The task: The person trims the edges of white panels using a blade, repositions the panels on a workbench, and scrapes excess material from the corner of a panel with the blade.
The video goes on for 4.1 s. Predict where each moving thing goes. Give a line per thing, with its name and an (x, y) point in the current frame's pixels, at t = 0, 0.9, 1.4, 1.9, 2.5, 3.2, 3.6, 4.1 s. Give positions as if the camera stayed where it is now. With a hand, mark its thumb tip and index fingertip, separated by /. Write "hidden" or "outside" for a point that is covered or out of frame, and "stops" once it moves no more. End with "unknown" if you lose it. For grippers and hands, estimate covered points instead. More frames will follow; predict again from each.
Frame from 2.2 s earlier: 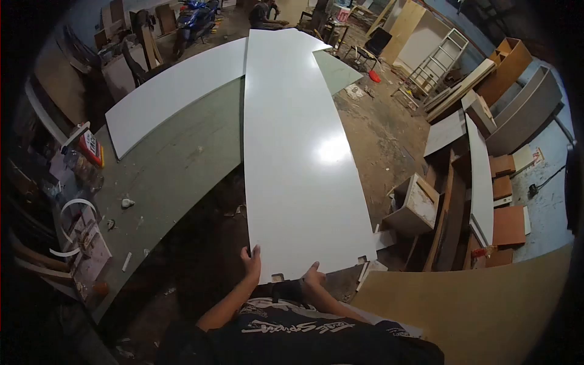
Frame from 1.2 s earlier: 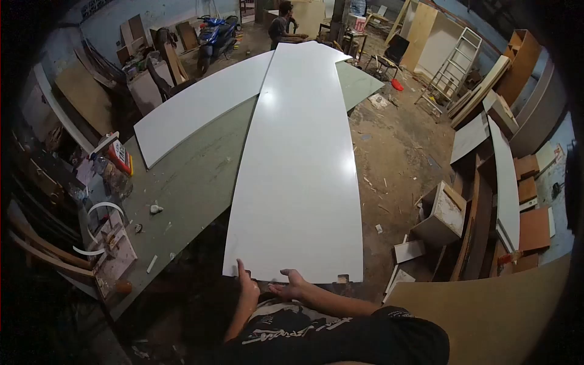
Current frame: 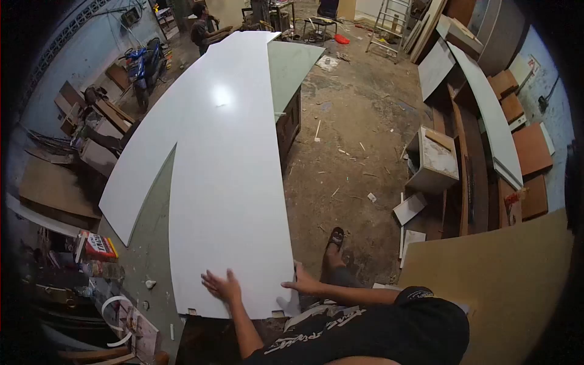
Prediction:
large white notched panel: (232, 157) (230, 133) (224, 130) (225, 133) (214, 117) (230, 122) (244, 117) (240, 128)
left hand: (227, 271)/(206, 271) (204, 224)/(186, 229) (177, 192)/(168, 200) (164, 199)/(167, 206) (143, 159)/(147, 168) (148, 137)/(151, 146) (156, 130)/(158, 134) (168, 129)/(171, 137)
right hand: (281, 284)/(292, 260) (284, 195)/(288, 187) (268, 143)/(278, 147) (275, 120)/(277, 130) (276, 111)/(281, 121) (296, 117)/(297, 128) (307, 118)/(304, 130) (316, 130)/(319, 142)

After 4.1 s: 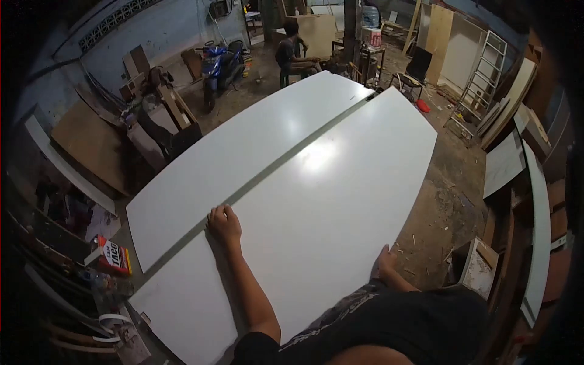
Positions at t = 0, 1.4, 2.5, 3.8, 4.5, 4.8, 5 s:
large white notched panel: (310, 224) (302, 223) (327, 189) (351, 146) stops
left hand: (225, 206)/(226, 214) (235, 251)/(220, 244) (240, 242)/(223, 236) (354, 146)/(352, 147) (362, 131)/(351, 129) stops
right hand: (386, 245)/(383, 255) (369, 241)/(373, 250) (371, 220)/(370, 226) (415, 128)/(419, 127) (351, 96)/(360, 85) (357, 90)/(362, 81) (356, 88)/(361, 85)

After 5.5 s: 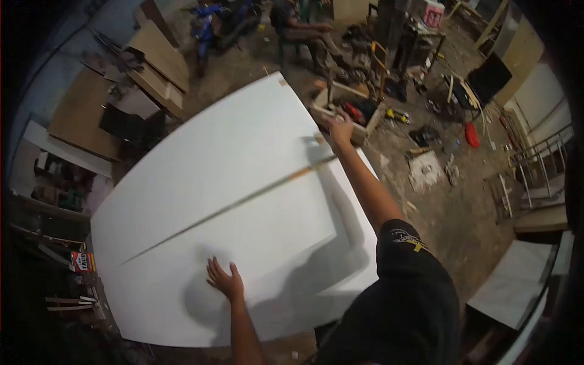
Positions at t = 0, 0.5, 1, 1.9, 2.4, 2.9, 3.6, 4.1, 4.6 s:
thin metal cutter blade: (328, 123) (397, 213) (439, 269) (393, 165) (361, 143) (356, 149) stops
left hand: (231, 265)/(214, 259) (232, 262)/(214, 258) (346, 273)/(334, 251) (334, 153)/(321, 137) (331, 151)/(328, 137) (348, 150)/(349, 142) stops
right hand: (324, 120)/(335, 113) (396, 224)/(416, 189) (436, 266)/(445, 262) (390, 165)/(395, 159) (362, 143)/(361, 141) (357, 146)/(357, 140) (357, 141)/(356, 145) stops

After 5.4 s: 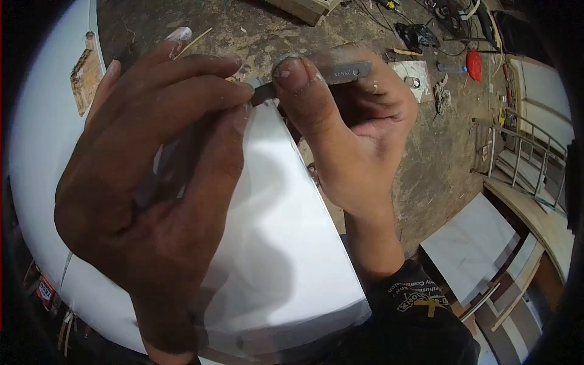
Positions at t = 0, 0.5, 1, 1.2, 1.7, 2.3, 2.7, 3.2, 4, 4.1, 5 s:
thin metal cutter blade: (301, 82) (322, 124) (340, 174) (352, 207) (366, 247) (371, 276) (374, 279) (376, 289) (380, 297) (381, 300) (383, 304)
left hand: (207, 119)/(224, 91) (220, 157)/(242, 135) (269, 210)/(285, 187) (284, 238)/(300, 221) (314, 274)/(331, 268) (339, 295)/(352, 290) (336, 295)/(350, 290) (350, 301)/(366, 300) (347, 311)/(358, 309) (348, 315)/(359, 313) (352, 318)/(364, 316)
right hand: (278, 82)/(288, 78) (297, 124)/(307, 120) (320, 173)/(326, 172) (332, 207)/(338, 202) (351, 246)/(350, 241) (360, 273)/(354, 270) (368, 283)/(360, 280) (366, 287)/(367, 279) (369, 297)/(371, 293) (370, 301)/(372, 297) (374, 305)/(374, 303)

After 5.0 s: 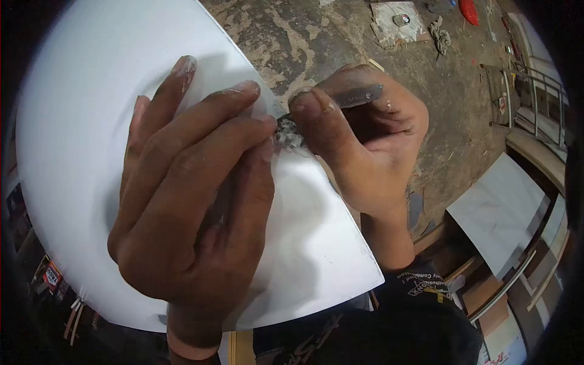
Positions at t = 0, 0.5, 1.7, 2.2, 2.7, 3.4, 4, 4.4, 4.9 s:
thin metal cutter blade: (324, 104) (358, 164) (379, 197) (380, 211) (388, 217) (389, 225) (400, 264) (398, 267) (392, 271)
left hand: (240, 145)/(259, 121) (277, 199)/(288, 184) (316, 216)/(342, 211) (316, 228)/(342, 222) (330, 236)/(350, 233) (326, 242)/(348, 238) (365, 262)/(371, 266) (370, 257)/(380, 259) (361, 258)/(376, 256)
right hand: (297, 106)/(305, 112) (329, 169)/(342, 161) (361, 203)/(363, 193) (363, 218)/(365, 204) (371, 216)/(374, 213) (372, 228)/(377, 224) (392, 262)/(395, 255) (394, 258)/(392, 254) (392, 267)/(387, 261)

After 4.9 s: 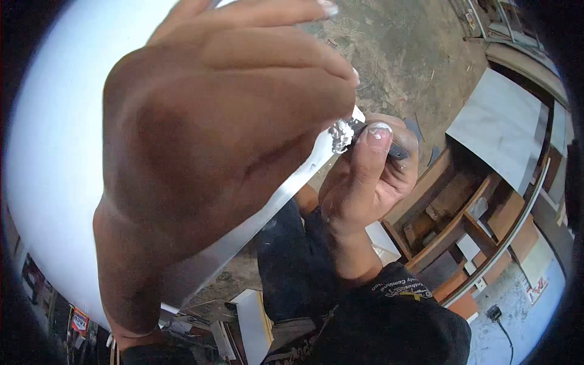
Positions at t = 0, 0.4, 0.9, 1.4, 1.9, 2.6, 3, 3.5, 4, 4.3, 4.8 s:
thin metal cutter blade: (376, 140) (361, 169) (330, 206) (325, 220) (308, 244) (392, 157) (378, 148) (343, 166) (311, 199) (311, 201) (300, 215)
left hand: (298, 124)/(318, 104) (286, 148)/(313, 120) (269, 217)/(302, 178) (258, 232)/(274, 201) (294, 255)/(305, 206) (332, 271)/(298, 271) (340, 243)/(377, 182) (275, 156)/(301, 139) (243, 184)/(265, 181) (242, 183)/(267, 175) (231, 192)/(260, 188)
right hand: (376, 136)/(363, 132) (347, 163)/(354, 158) (319, 201)/(320, 194) (309, 220)/(311, 207) (303, 251)/(307, 223) (416, 176)/(399, 171) (400, 157)/(383, 159) (324, 155)/(332, 156) (295, 186)/(303, 185) (294, 189)/(303, 184) (292, 209)/(297, 201)

